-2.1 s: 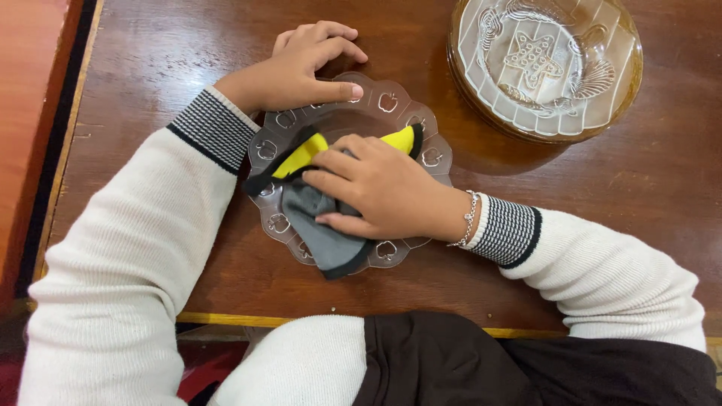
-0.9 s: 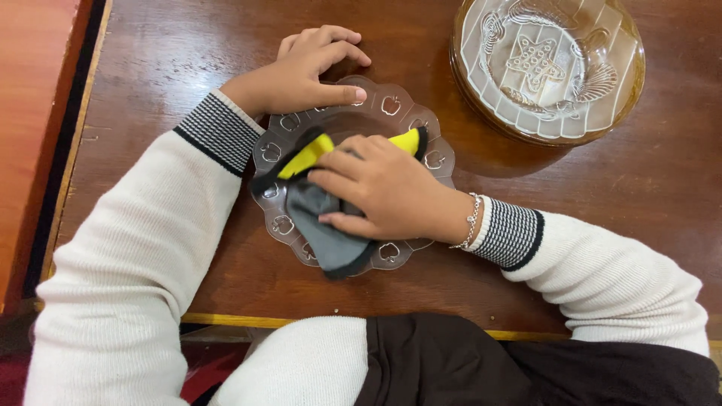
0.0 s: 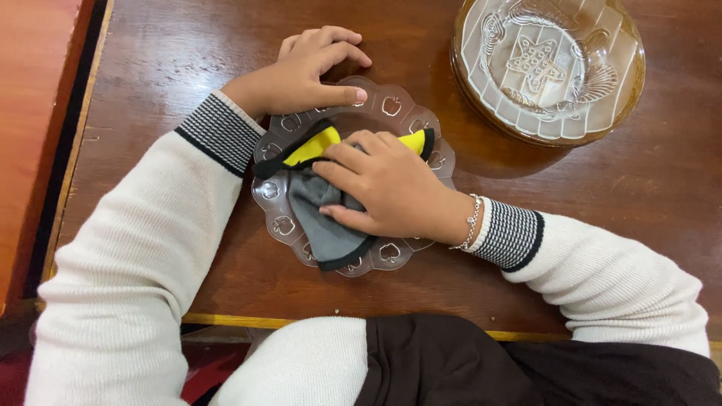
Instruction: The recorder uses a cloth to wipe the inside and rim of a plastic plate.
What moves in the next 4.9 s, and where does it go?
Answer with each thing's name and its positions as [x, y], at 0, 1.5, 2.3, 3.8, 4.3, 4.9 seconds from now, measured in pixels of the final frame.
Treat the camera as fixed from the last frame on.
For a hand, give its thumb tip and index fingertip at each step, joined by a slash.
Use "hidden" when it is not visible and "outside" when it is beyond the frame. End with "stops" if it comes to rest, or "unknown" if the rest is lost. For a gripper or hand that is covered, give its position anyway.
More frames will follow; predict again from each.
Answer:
right hand: [320, 210]/[317, 169] [321, 210]/[318, 169] [320, 218]/[313, 176] [321, 204]/[319, 159] [320, 207]/[318, 164] [318, 202]/[320, 155]

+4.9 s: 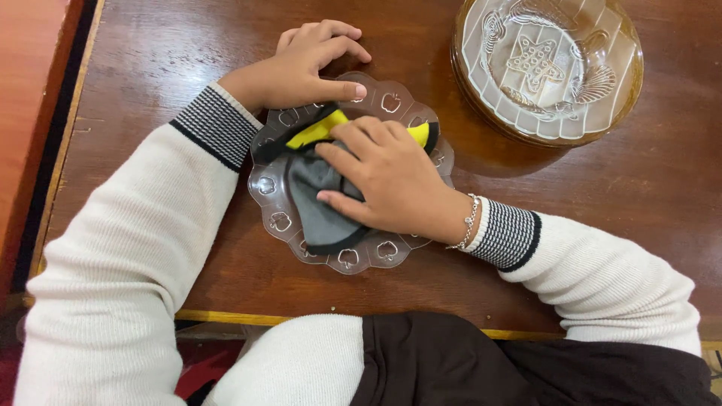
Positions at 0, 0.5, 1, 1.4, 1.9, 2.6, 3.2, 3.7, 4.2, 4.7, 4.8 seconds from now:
gray and yellow cloth: [335, 177] [334, 187] [331, 202] [332, 199] [333, 186] [333, 186] [331, 201] [332, 192] [331, 204] [333, 195] [332, 201]
right hand: [316, 201]/[318, 153] [317, 209]/[315, 162] [316, 223]/[308, 177] [315, 220]/[309, 175] [315, 205]/[315, 162] [316, 207]/[315, 161] [315, 227]/[308, 177] [314, 217]/[310, 169] [316, 232]/[307, 181] [314, 216]/[313, 171] [314, 225]/[309, 177]

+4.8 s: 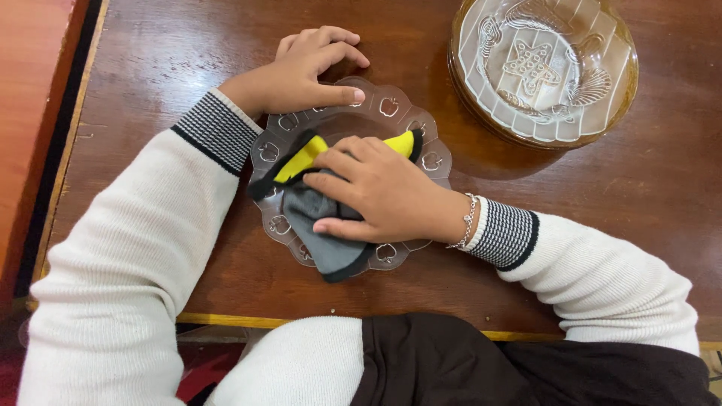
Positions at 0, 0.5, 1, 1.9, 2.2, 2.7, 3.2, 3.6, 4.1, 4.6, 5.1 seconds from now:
gray and yellow cloth: [331, 202] [332, 196] [331, 204] [332, 198] [333, 198] [333, 203] [335, 205] [335, 207] [338, 190] [335, 201] [340, 183]
right hand: [313, 226]/[308, 178] [313, 218]/[312, 173] [315, 227]/[308, 181] [315, 217]/[312, 175] [315, 216]/[313, 173] [317, 224]/[311, 180] [318, 228]/[311, 184] [318, 227]/[312, 186] [319, 212]/[318, 167] [318, 226]/[312, 176] [319, 208]/[320, 160]

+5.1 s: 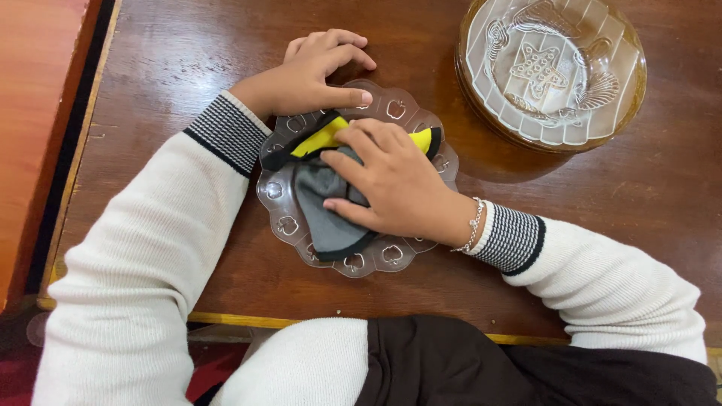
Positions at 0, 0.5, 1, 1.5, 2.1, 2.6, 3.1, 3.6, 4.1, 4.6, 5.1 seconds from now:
gray and yellow cloth: [343, 184] [338, 199] [337, 205] [342, 189] [337, 205] [339, 198] [341, 190] [337, 204] [342, 191] [341, 193] [338, 200]
right hand: [322, 209]/[323, 161] [321, 226]/[316, 175] [321, 226]/[314, 180] [323, 210]/[322, 166] [322, 229]/[313, 181] [321, 220]/[318, 176] [323, 213]/[321, 167] [324, 226]/[314, 183] [323, 212]/[321, 168] [324, 214]/[321, 172] [323, 221]/[317, 178]

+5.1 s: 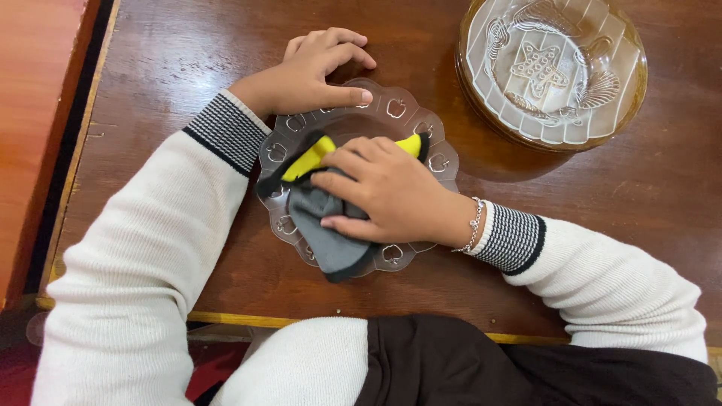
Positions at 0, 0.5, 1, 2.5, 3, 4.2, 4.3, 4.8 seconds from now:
gray and yellow cloth: [337, 201] [340, 193] [337, 199] [336, 198] [343, 183] [339, 194] [339, 192] [344, 180]
right hand: [322, 221]/[316, 179] [323, 216]/[319, 172] [322, 219]/[317, 176] [321, 219]/[317, 173] [323, 205]/[324, 158] [321, 217]/[318, 170] [321, 212]/[320, 166] [325, 201]/[327, 152]

